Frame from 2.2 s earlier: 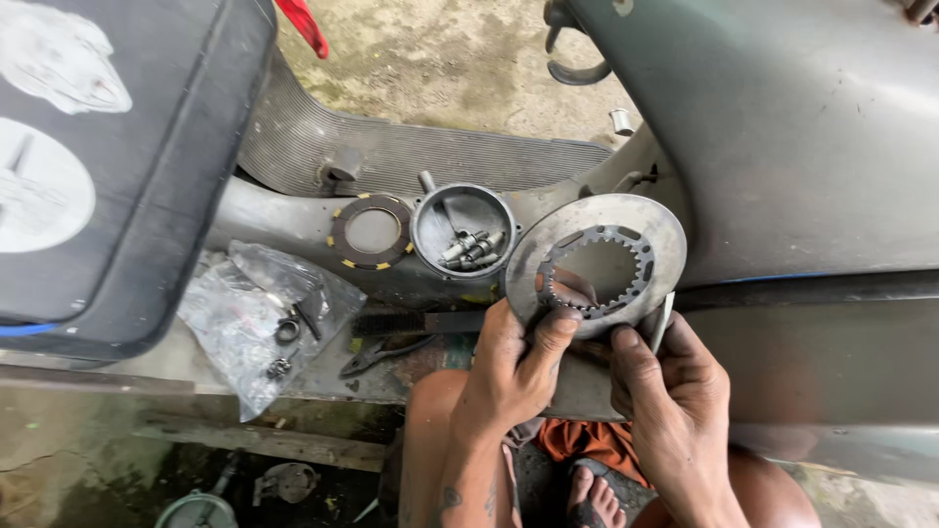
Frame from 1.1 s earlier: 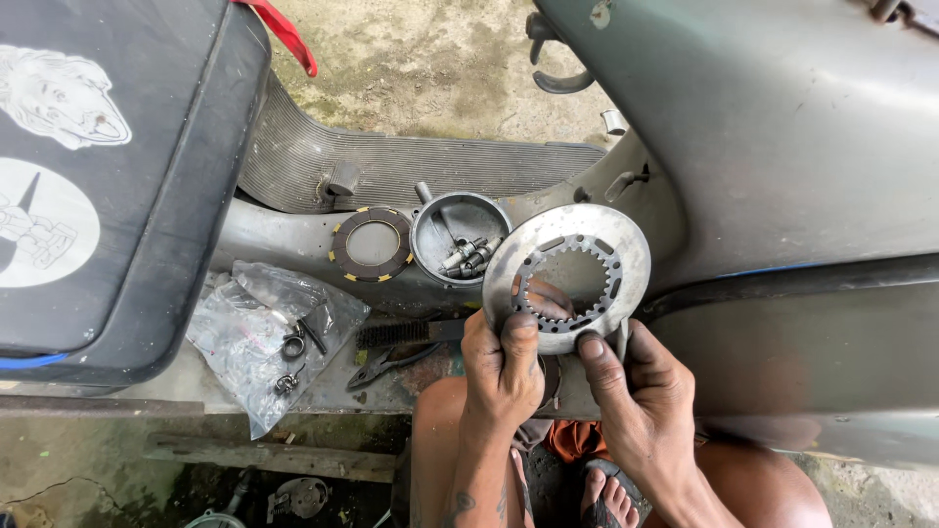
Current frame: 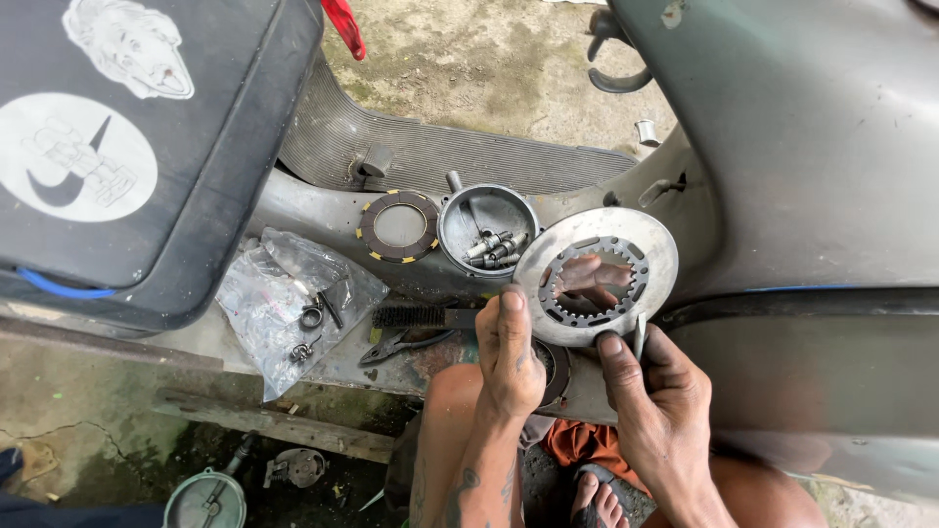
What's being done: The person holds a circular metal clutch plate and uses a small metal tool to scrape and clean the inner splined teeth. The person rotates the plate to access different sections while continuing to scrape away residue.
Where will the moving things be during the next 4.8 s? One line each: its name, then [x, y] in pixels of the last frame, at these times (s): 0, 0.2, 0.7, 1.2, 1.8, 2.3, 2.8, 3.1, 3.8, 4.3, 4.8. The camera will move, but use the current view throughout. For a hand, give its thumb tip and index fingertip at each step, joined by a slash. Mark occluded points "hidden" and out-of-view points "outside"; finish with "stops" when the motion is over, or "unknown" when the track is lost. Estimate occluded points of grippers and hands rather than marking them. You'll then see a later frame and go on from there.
splined metal clutch plate: [596, 277] [596, 273] [636, 277] [589, 291] [560, 291] [595, 288] [553, 284] [536, 285] [524, 288] stops
small flat metal scraping tool: [640, 337] [645, 334] [718, 318] [653, 333] [611, 352] [664, 330] [625, 331] [608, 347] [551, 368] [543, 350] [537, 348]
left hand: [509, 296]/[535, 321] [541, 303]/[570, 266] [623, 321]/[642, 296] [465, 297]/[607, 228] [475, 294]/[558, 209] [480, 279]/[583, 209] [462, 281]/[551, 212] [452, 294]/[521, 217] [436, 295]/[497, 219] [467, 314]/[515, 236] [466, 309]/[513, 233]
right hand: [610, 341]/[620, 383] [619, 336]/[621, 366] [685, 326]/[694, 370] [626, 342]/[626, 369] [599, 362]/[592, 357] [637, 338]/[641, 365] [615, 347]/[614, 334] [599, 369]/[613, 342] [559, 393]/[564, 352] [557, 380]/[550, 358] [555, 375]/[545, 359]

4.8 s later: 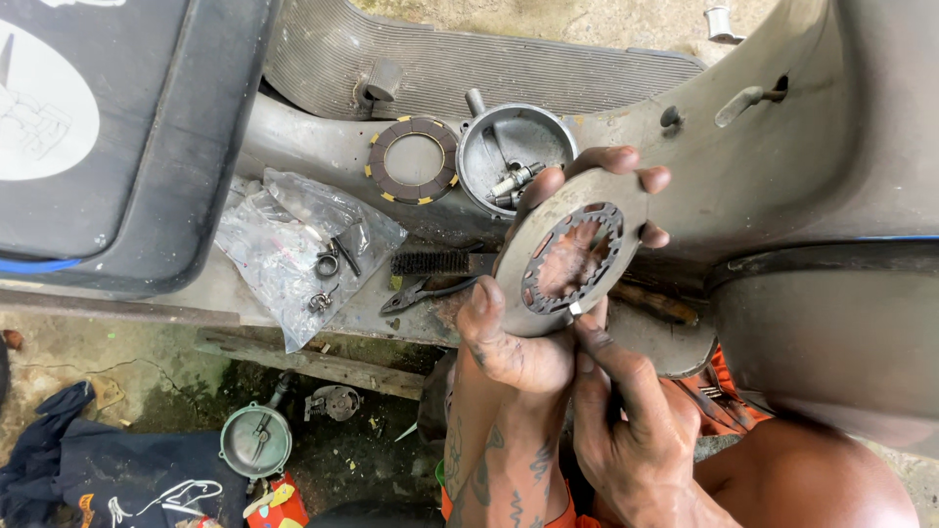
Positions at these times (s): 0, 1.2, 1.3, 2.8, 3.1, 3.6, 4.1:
left hand: [488, 286]/[553, 182] [478, 293]/[544, 192] [477, 293]/[541, 194] [478, 286]/[544, 184] [472, 289]/[538, 187] stops

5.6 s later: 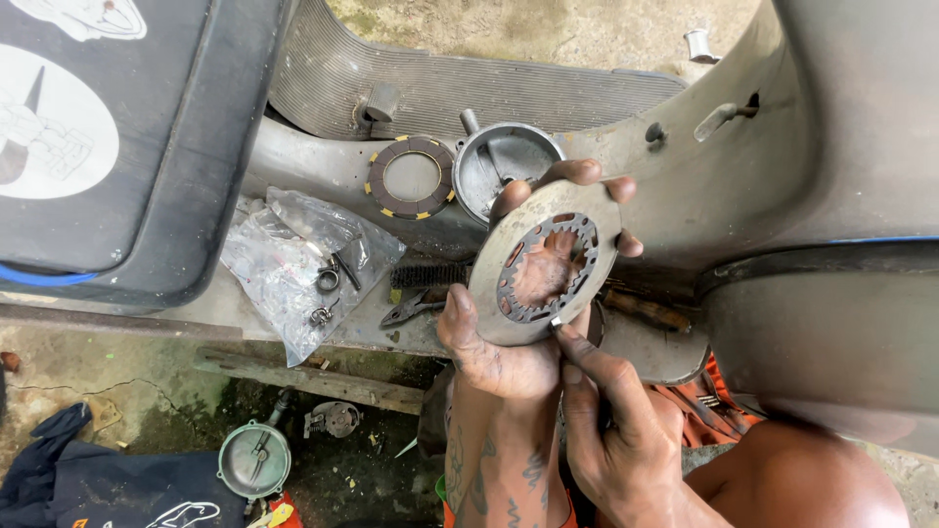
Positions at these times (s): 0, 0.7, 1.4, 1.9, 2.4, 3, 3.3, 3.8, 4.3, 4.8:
splined metal clutch plate: [546, 264] [551, 263] [557, 265] [557, 266] [555, 265] [557, 264] [555, 263] [561, 262] stops
small flat metal scraping tool: [559, 330] [564, 318] [569, 312] [567, 321] [568, 319] [565, 324] [560, 322] [569, 310] stops
left hand: [459, 290]/[519, 195] [470, 291]/[526, 194] [461, 289]/[522, 196] [460, 291]/[522, 197] [462, 291]/[523, 200] [460, 284]/[525, 194] [465, 284]/[531, 191] [468, 288]/[536, 194] stops
right hand: [585, 360]/[570, 336] [587, 356]/[579, 330] [588, 360]/[579, 327] [592, 363]/[579, 332] [591, 359]/[577, 332] [591, 361]/[575, 332] [589, 358]/[575, 331] [593, 357]/[580, 329] [597, 357]/[582, 323] [597, 356]/[589, 320]

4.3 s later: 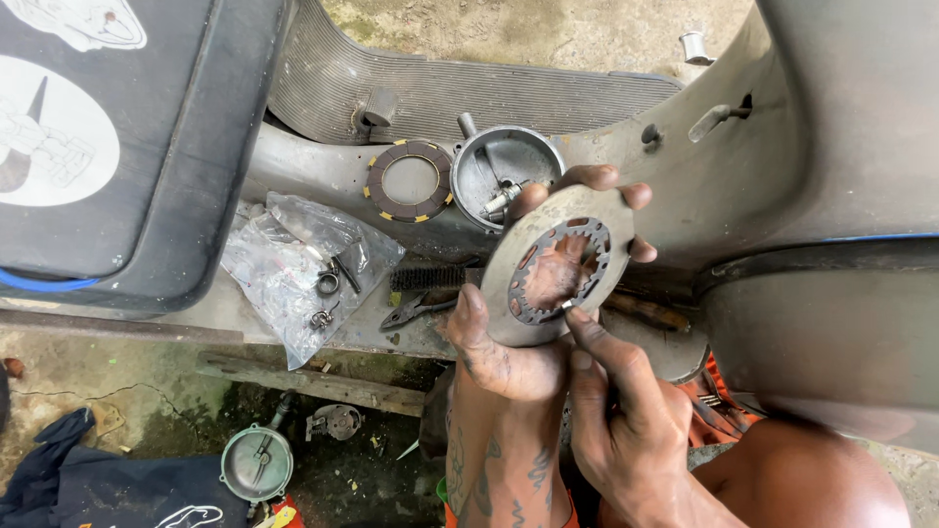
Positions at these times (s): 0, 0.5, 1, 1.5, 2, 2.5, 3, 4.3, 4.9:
small flat metal scraping tool: [568, 308] [571, 306] [592, 329] [560, 310] stops
left hand: [465, 290]/[532, 196] [469, 289]/[537, 195] [470, 265]/[547, 144] [466, 249]/[569, 164] [480, 260]/[577, 172] [481, 259]/[581, 172] [481, 268]/[581, 174] [470, 276]/[558, 178] [468, 281]/[556, 183]
right hand: [594, 357]/[578, 323] [594, 355]/[586, 320] [605, 351]/[599, 308] [584, 351]/[574, 319] [587, 357]/[572, 328] [593, 353]/[582, 322] [592, 355]/[582, 327] [592, 355]/[586, 324] [591, 356]/[578, 327]

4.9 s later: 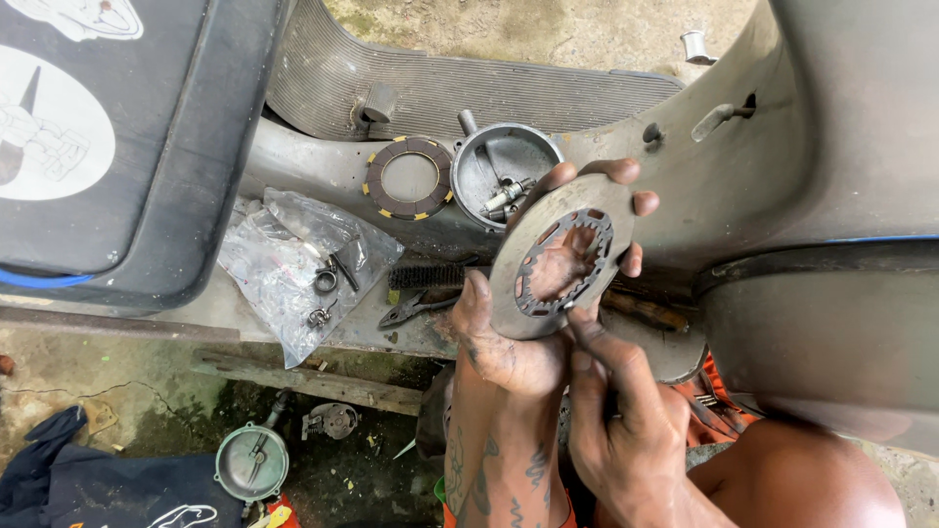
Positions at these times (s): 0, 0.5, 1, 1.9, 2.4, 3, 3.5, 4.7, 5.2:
small flat metal scraping tool: [568, 312] [566, 316] [578, 308] [570, 315] [574, 326] [565, 321] [567, 315] [573, 307] [600, 335]
left hand: [473, 277]/[563, 179] [472, 275]/[566, 175] [482, 277]/[577, 177] [481, 277]/[577, 175] [483, 275]/[579, 174] [480, 273]/[574, 172] [475, 280]/[564, 175] [489, 269]/[585, 170] [468, 255]/[568, 161]
right hand: [594, 354]/[581, 324] [593, 350]/[584, 318] [603, 348]/[595, 313] [595, 353]/[590, 319] [597, 354]/[590, 319] [591, 351]/[584, 324] [594, 351]/[585, 322] [596, 352]/[587, 321] [604, 364]/[623, 298]

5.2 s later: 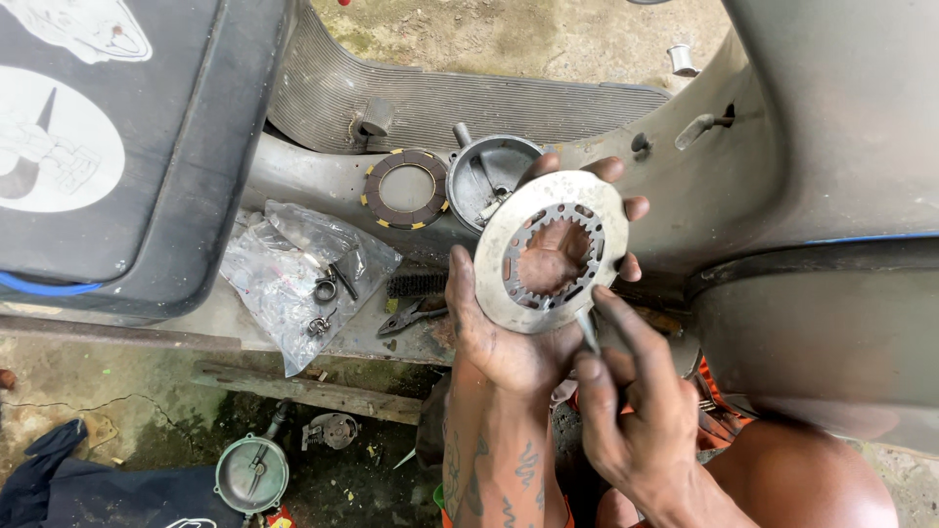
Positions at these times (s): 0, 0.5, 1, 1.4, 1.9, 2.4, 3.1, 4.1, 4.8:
small flat metal scraping tool: [588, 334] [573, 342] [574, 348] [551, 326] [553, 321] [553, 305] [567, 350] [550, 320] [563, 348]
left hand: [457, 257]/[551, 167] [455, 246]/[542, 166] [433, 258]/[512, 164] [453, 277]/[524, 184] [476, 279]/[536, 197] [474, 265]/[539, 188] [473, 252]/[509, 206] [515, 231]/[598, 186] [482, 233]/[570, 169]
right hand: [593, 362]/[609, 298] [553, 378]/[566, 292] [580, 377]/[585, 306] [566, 368]/[566, 331] [576, 356]/[566, 331] [573, 349]/[564, 313] [575, 364]/[568, 319] [576, 347]/[561, 310] [570, 360]/[561, 321]

